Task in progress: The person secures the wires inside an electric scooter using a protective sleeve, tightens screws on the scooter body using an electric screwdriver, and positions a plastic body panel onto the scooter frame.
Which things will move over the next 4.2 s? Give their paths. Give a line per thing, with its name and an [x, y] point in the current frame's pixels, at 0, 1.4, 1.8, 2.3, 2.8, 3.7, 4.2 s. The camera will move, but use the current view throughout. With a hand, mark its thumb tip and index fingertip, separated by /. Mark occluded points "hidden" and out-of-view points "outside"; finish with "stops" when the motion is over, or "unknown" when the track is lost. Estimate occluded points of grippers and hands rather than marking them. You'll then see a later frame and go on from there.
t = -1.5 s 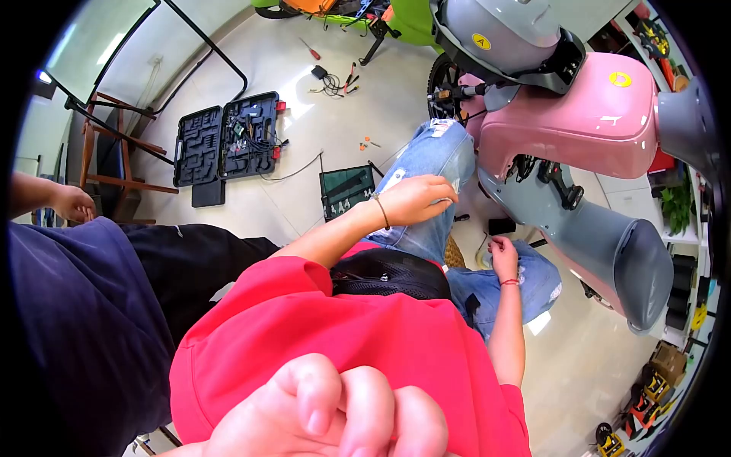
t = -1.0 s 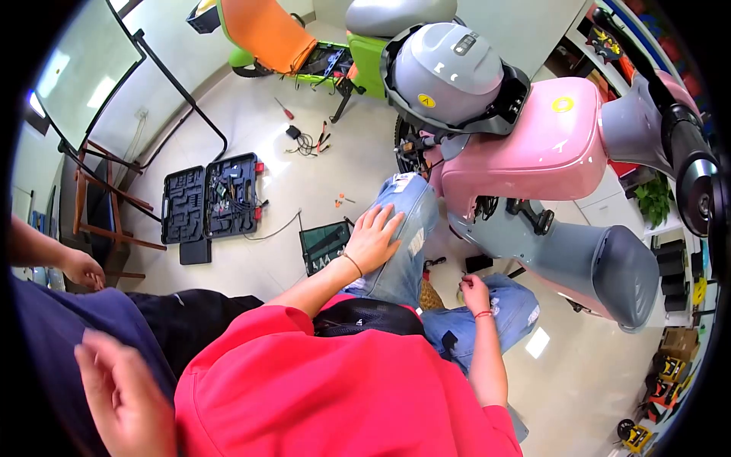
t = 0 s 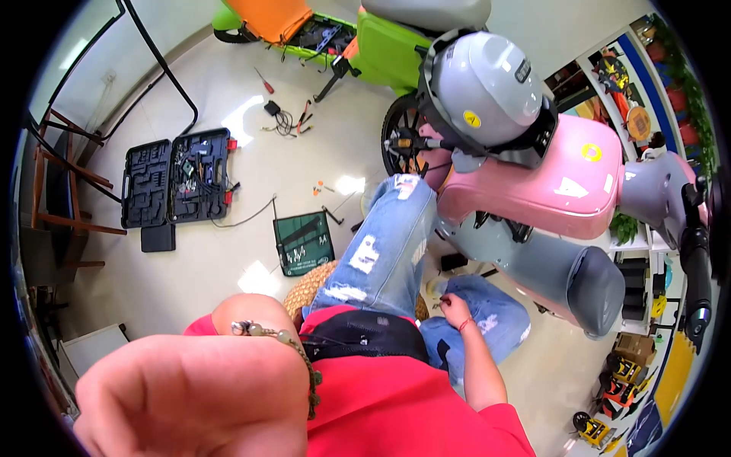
left hand: outside [362, 262]/[354, 236] [369, 273]/[374, 256] [292, 322]/[288, 315] [324, 274]/[321, 272] [368, 233]/[362, 199] [366, 232]/[362, 200]
right hand: [441, 303]/[442, 298] [478, 282]/[476, 275] [459, 294]/[458, 289] [447, 295]/[446, 291] [443, 279]/[441, 274] [478, 273]/[501, 259] [478, 272]/[503, 262]

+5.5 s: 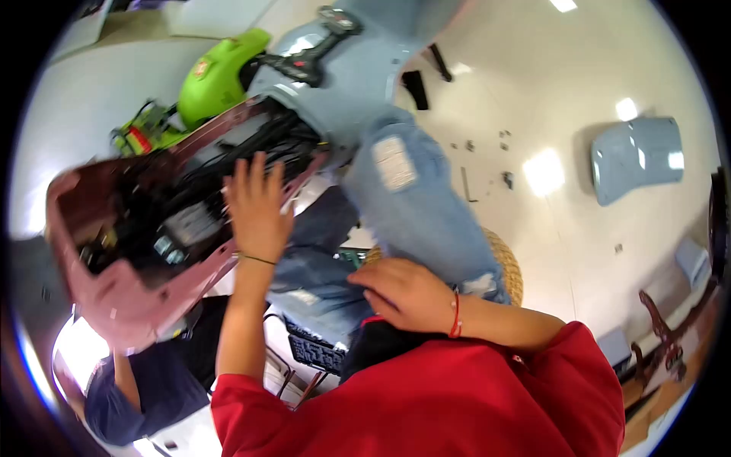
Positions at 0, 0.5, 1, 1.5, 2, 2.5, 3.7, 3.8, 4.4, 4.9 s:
black protective sleeve: [416, 89] [416, 89] [416, 89] [416, 89] [430, 90] [332, 114] [253, 114] [249, 117] [252, 130] [242, 135]
bundle of black wires: [286, 154] [286, 154] [286, 154] [286, 154] [286, 154] [286, 154] [286, 154] [286, 154] [246, 174] [252, 175]
left hand: [288, 201]/[279, 165] [277, 182]/[276, 153] [273, 181]/[275, 158] [276, 170]/[276, 149] [294, 175]/[292, 137] [317, 209]/[283, 145] [279, 189]/[289, 181] [274, 198]/[281, 190] [245, 172]/[254, 171] [240, 170]/[251, 160]
right hand: [374, 292]/[361, 282] [503, 187]/[505, 181] [469, 180]/[469, 173] [431, 120]/[444, 112] [429, 99]/[442, 100] [372, 158]/[368, 88] [274, 109]/[275, 94] [270, 103]/[266, 89] [267, 126]/[266, 113] [260, 121]/[256, 113]

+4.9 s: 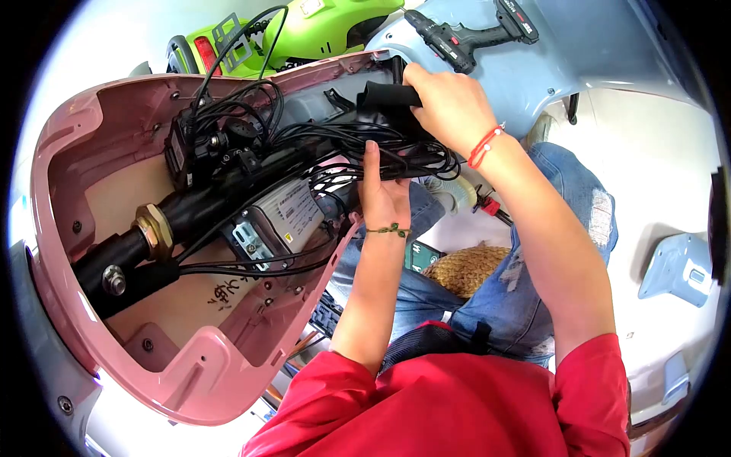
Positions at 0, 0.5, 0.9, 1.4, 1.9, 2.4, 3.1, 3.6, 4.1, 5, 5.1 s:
black protective sleeve: [388, 105] [393, 115] [408, 87] [443, 47] [453, 36] [435, 39] [438, 28] [438, 33] [442, 34] [432, 59] [432, 72]
left hand: [370, 147]/[380, 135] [376, 149]/[389, 144] [382, 160]/[381, 152] [369, 146]/[382, 140] [357, 147]/[379, 137] [348, 151]/[379, 128] [459, 147]/[440, 136] [448, 133]/[446, 131] [444, 114]/[446, 124] [394, 163]/[408, 145] [381, 160]/[405, 140]
right hand: [419, 99]/[417, 86] [426, 118]/[410, 103] [444, 80]/[439, 74] [479, 48]/[476, 29] [491, 41]/[498, 34] [473, 43]/[476, 30] [463, 35]/[470, 22] [461, 38]/[464, 26] [460, 40]/[464, 25] [453, 63]/[456, 44] [458, 75]/[458, 54]

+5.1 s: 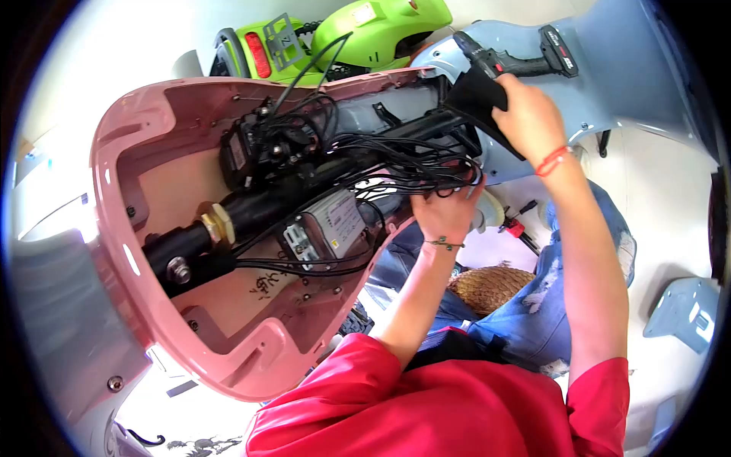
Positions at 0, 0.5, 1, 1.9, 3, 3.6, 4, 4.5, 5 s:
black protective sleeve: [477, 103] [466, 137] [448, 140] [438, 169] [428, 164] [424, 167] [420, 162] [431, 165] [420, 166]
bundle of black wires: [417, 166] [426, 167] [423, 169] [424, 167] [394, 161] [386, 165] stops
left hand: [422, 178]/[446, 162] [446, 182]/[448, 165] [452, 195]/[442, 179] [433, 224]/[417, 209] [410, 185]/[433, 160] [406, 197]/[422, 174] [409, 198]/[419, 179] [420, 181]/[426, 158] [413, 159]/[427, 136]
right hand: [500, 108]/[502, 88] [488, 131]/[486, 131] [452, 152]/[455, 146] [437, 154]/[431, 156] [448, 139]/[446, 134] [433, 167]/[426, 149] [436, 162]/[423, 138] [432, 166]/[423, 147] [434, 168]/[424, 152]

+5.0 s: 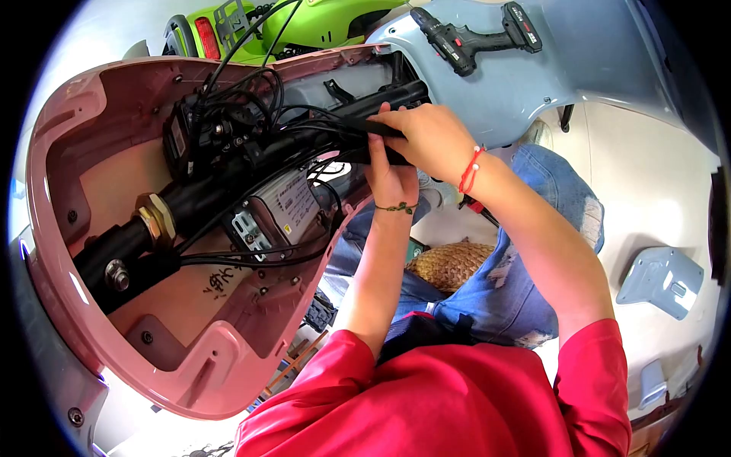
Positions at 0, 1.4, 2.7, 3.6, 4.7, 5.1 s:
black protective sleeve: [375, 142] [362, 145] [358, 146] [372, 149] [377, 143] [364, 142]
bundle of black wires: [340, 137] [325, 141] [324, 142] [329, 144] [331, 137] [326, 135]
left hand: [367, 134]/[381, 111] [352, 160]/[371, 131] [379, 149]/[369, 133] [370, 173]/[381, 147] [378, 162]/[375, 153] [414, 145]/[399, 122]
right hand: [390, 142]/[379, 127] [389, 166]/[375, 133] [386, 166]/[374, 137] [381, 191]/[367, 152] [405, 150]/[405, 132] [398, 159]/[397, 133]

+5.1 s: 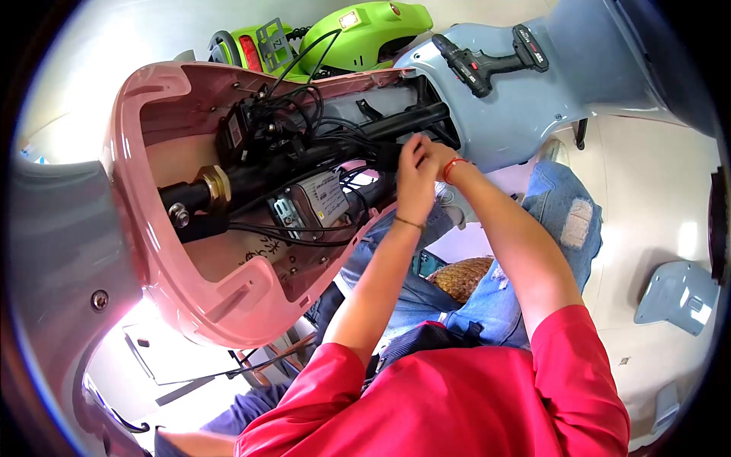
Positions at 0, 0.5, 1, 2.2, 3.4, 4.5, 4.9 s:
black protective sleeve: [391, 157] [411, 161] [397, 184] stops
long black cable loop: [311, 46] [311, 46] [303, 90] [307, 142] [336, 128] hidden hidden
left hand: [432, 157]/[420, 137] [413, 179]/[397, 155] [416, 209]/[414, 191] [392, 175]/[382, 138] [406, 222]/[409, 202] [366, 281]/[366, 266] [375, 293]/[376, 280]
right hand: [422, 174]/[421, 151] [424, 158]/[422, 145] [322, 84]/[317, 92] [320, 152]/[321, 145] [363, 115]/[358, 105] [581, 232]/[591, 211] [543, 302]/[565, 284]

